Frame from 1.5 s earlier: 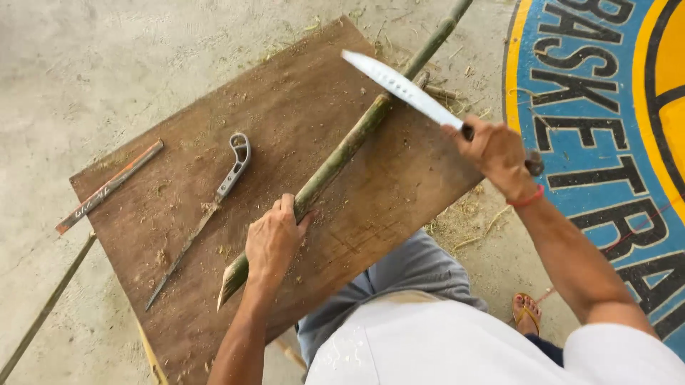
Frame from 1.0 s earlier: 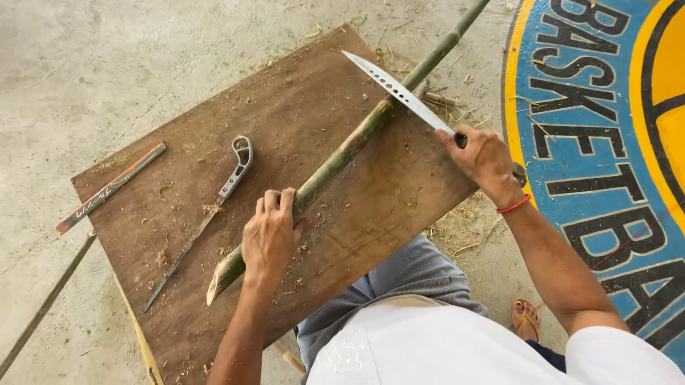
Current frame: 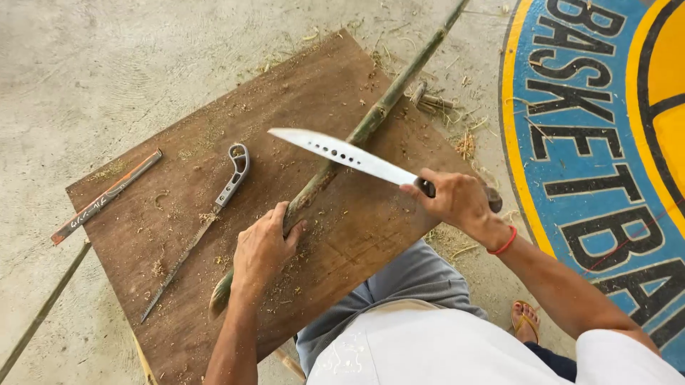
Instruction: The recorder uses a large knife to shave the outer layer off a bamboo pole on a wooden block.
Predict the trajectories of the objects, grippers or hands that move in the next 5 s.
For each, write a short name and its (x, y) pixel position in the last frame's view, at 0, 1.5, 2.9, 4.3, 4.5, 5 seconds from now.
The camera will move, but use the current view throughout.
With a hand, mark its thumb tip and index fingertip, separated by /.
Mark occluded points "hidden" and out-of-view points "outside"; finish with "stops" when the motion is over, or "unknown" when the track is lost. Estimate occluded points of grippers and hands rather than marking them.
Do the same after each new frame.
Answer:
large knife with perforated blade: (383, 170) (410, 148) (366, 180) (458, 96) (422, 126) (413, 125)
left hand: (304, 223)/(286, 206) (300, 227)/(281, 218) (304, 230)/(288, 222) (302, 229)/(287, 222) (303, 227)/(288, 221) (303, 227)/(287, 214)
right hand: (411, 184)/(430, 177) (424, 172)/(449, 178) (390, 198)/(405, 192) (473, 103)/(468, 113) (440, 139)/(435, 145) (427, 137)/(426, 151)

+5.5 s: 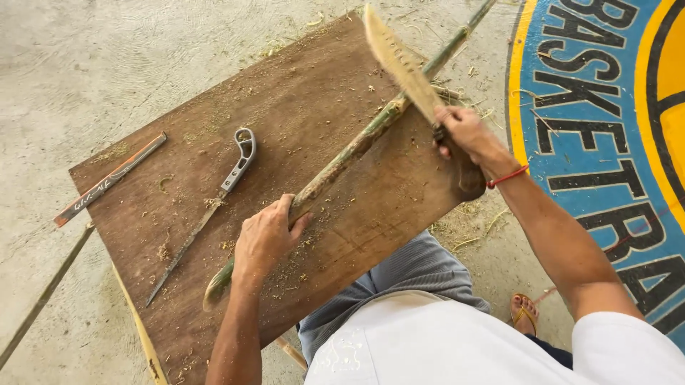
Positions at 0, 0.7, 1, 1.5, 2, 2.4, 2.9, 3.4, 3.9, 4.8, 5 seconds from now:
large knife with perforated blade: (427, 102) (431, 108) (429, 111) (399, 140) (400, 139) (388, 144) (423, 109) (393, 131) (394, 132) (422, 110) (385, 146)
left hand: (309, 215)/(291, 206) (311, 216)/(291, 223) (311, 215)/(294, 216) (307, 216)/(288, 196) (311, 215)/(292, 192) (313, 214)/(294, 195) (309, 218)/(295, 189) (308, 217)/(297, 188) (307, 214)/(295, 188) (305, 215)/(301, 177) (305, 214)/(299, 181)
right hand: (438, 109)/(431, 117) (445, 116)/(440, 133) (442, 122)/(441, 139) (418, 172)/(436, 138) (422, 158)/(444, 158) (412, 161)/(433, 158) (435, 127)/(461, 137) (415, 153)/(435, 153) (416, 153)/(439, 154) (436, 133)/(459, 144) (408, 165)/(428, 159)

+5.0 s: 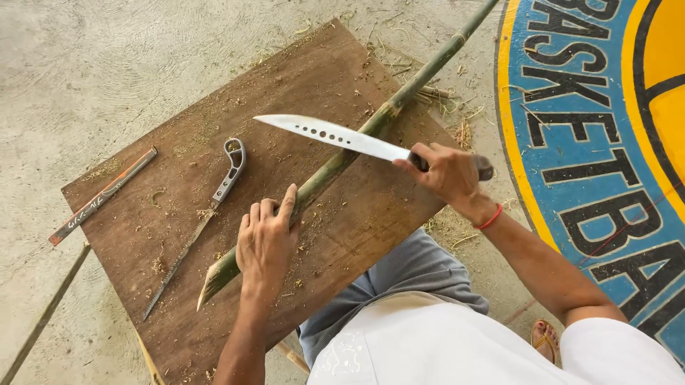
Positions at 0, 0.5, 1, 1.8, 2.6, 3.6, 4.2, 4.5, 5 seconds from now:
large knife with perforated blade: (376, 148) (405, 135) (458, 83) (476, 68) (441, 84) (428, 108) (406, 116) (388, 134) (413, 93)
bamboo pole with slanted cut end: (353, 149) (348, 150) (338, 158) (335, 154) (334, 151) (345, 142) (342, 126) (354, 122) (358, 127)
left hand: (298, 219)/(291, 186) (282, 226)/(277, 197) (265, 237)/(259, 205) (261, 237)/(257, 202) (271, 231)/(259, 203) (286, 234)/(267, 194) (286, 202)/(262, 188) (282, 198)/(267, 174) (303, 206)/(280, 183)
right hand: (399, 165)/(418, 159) (426, 153)/(445, 147) (467, 108)/(484, 119) (483, 86)/(495, 103) (464, 98)/(479, 110) (444, 128)/(463, 131) (425, 138)/(448, 144) (412, 153)/(430, 149) (425, 118)/(445, 128)

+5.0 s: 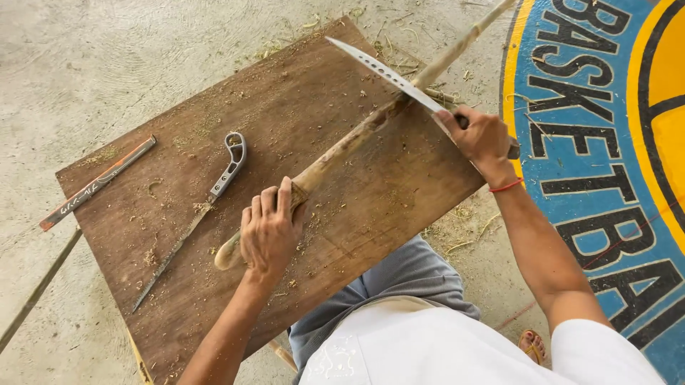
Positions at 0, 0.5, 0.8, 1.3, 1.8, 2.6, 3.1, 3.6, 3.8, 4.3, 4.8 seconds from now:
large knife with perforated blade: (421, 97) (395, 130) (404, 119) (407, 114) (410, 112) (454, 77) (432, 115) (445, 105) (433, 115) (447, 112) (380, 146)
left hand: (304, 207)/(282, 183) (300, 214)/(279, 191) (302, 213)/(282, 189) (303, 215)/(283, 193) (303, 215)/(285, 192) (303, 217)/(282, 193) (303, 220)/(283, 194) (300, 216)/(284, 194) (291, 213)/(284, 194) (284, 206)/(282, 192) (291, 209)/(265, 190)
right hand: (431, 123)/(451, 134) (420, 140)/(443, 142) (422, 139)/(444, 142) (428, 133)/(447, 139) (425, 132)/(449, 139) (475, 89)/(465, 109) (460, 116)/(453, 134) (463, 118)/(452, 140) (459, 123)/(450, 147) (466, 119)/(453, 142) (401, 173)/(414, 166)

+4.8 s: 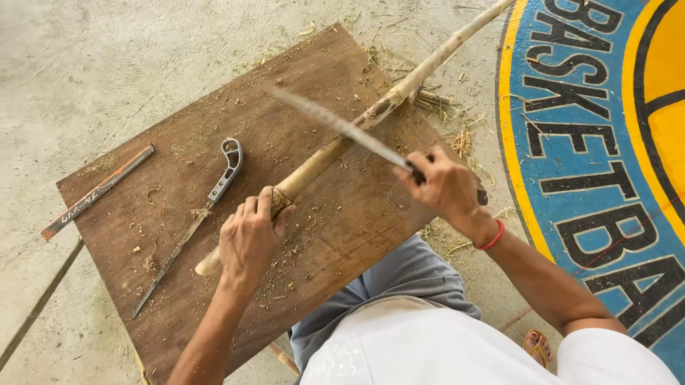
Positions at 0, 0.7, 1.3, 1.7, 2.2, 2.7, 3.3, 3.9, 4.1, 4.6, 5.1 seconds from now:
large knife with perforated blade: (377, 147) (428, 105) (429, 112) (422, 111) (435, 116) (371, 170) (425, 114) (407, 141) (375, 171) (390, 155) (425, 127)
left hand: (289, 210)/(264, 191) (297, 223)/(273, 200) (286, 208)/(262, 208) (286, 205)/(266, 217) (283, 205)/(265, 204) (282, 213)/(265, 204) (278, 220)/(262, 207) (272, 226)/(258, 223) (280, 246)/(257, 235) (267, 235)/(246, 227) (271, 238)/(253, 229)
right hand: (397, 172)/(411, 165) (440, 127)/(462, 140) (439, 133)/(460, 143) (432, 132)/(456, 141) (443, 136)/(464, 143) (396, 188)/(417, 182) (433, 138)/(457, 150) (416, 169)/(441, 175) (402, 187)/(425, 184) (411, 182)/(430, 181) (433, 155)/(453, 159)

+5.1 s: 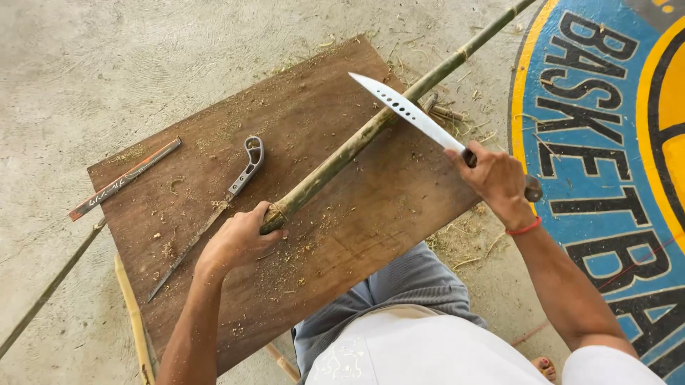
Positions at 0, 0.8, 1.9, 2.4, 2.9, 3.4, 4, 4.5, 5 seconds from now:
large knife with perforated blade: (438, 134) (425, 141) (441, 126) (441, 132) (426, 159) (414, 158) (415, 151) (427, 130) (462, 118)
bamboo pole with slanted cut end: (363, 137) (363, 143) (361, 134) (366, 141) (376, 143) (373, 149) stops
left hand: (285, 233)/(268, 223) (295, 236)/(273, 218) (292, 233)/(270, 217) (266, 224)/(267, 206) (289, 233)/(266, 213) (293, 236)/(264, 223) (298, 241)/(274, 228) (301, 246)/(277, 232) (295, 247)/(274, 232)
right hand: (445, 161)/(464, 166) (440, 158)/(465, 164) (446, 150)/(469, 164) (448, 163)/(470, 175) (445, 176)/(468, 184) (435, 182)/(453, 186) (432, 167)/(456, 169) (444, 157)/(468, 164) (484, 131)/(470, 147)

